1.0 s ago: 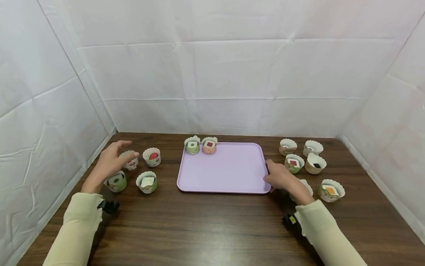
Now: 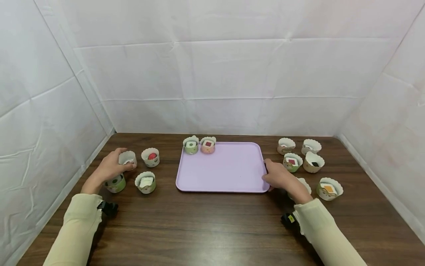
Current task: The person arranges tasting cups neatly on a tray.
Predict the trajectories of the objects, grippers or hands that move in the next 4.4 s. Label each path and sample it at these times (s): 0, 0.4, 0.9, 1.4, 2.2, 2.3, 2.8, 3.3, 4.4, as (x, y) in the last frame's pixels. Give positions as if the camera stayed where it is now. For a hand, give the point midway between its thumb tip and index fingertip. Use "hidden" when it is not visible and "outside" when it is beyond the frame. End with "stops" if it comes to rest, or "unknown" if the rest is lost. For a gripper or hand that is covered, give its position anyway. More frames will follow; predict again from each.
white paper cup with pink print: (127, 160) (128, 160) (126, 157) (125, 151) (140, 147) (143, 147) (157, 148) (185, 149) (223, 144)
left hand: (136, 155) (135, 155) (133, 151) (133, 146) (147, 143) (150, 143) (164, 144) (191, 145) (227, 142)

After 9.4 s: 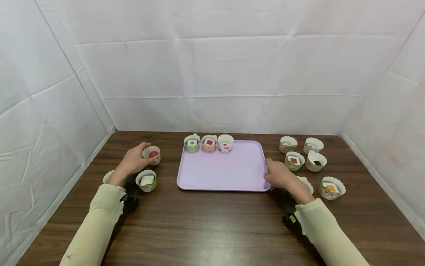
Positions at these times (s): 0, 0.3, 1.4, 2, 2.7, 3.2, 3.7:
white paper cup with round red treat: (151, 155) (151, 155) (151, 154) (159, 152) (183, 152) (208, 148) (227, 143)
left hand: (158, 150) (158, 150) (158, 149) (166, 147) (189, 147) (213, 145) (231, 141)

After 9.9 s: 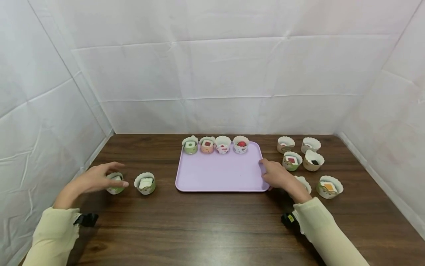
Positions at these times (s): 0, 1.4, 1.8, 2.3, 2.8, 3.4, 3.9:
green paper cup with green-dotted white treat: (115, 183) (117, 177) (126, 169) (136, 164) (144, 161) (167, 159) (184, 158)
left hand: (132, 173) (127, 173) (135, 165) (145, 161) (153, 157) (175, 156) (191, 156)

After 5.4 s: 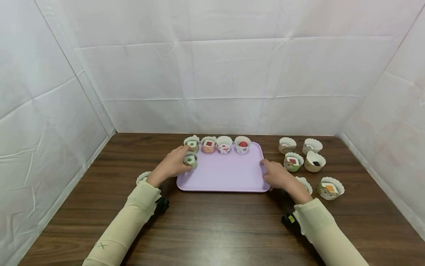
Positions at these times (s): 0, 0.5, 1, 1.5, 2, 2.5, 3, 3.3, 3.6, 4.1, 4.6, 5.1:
green paper cup with pale square treat: (146, 181) (146, 181) (146, 181) (146, 181) (146, 181) (146, 181) (147, 182) (148, 180) (148, 178) (149, 172) (155, 165) (166, 158)
left hand: (196, 157) (196, 156) (192, 154) (178, 155) (162, 167) (158, 178) (157, 180) (157, 178) (158, 175) (159, 169) (164, 162) (175, 155)

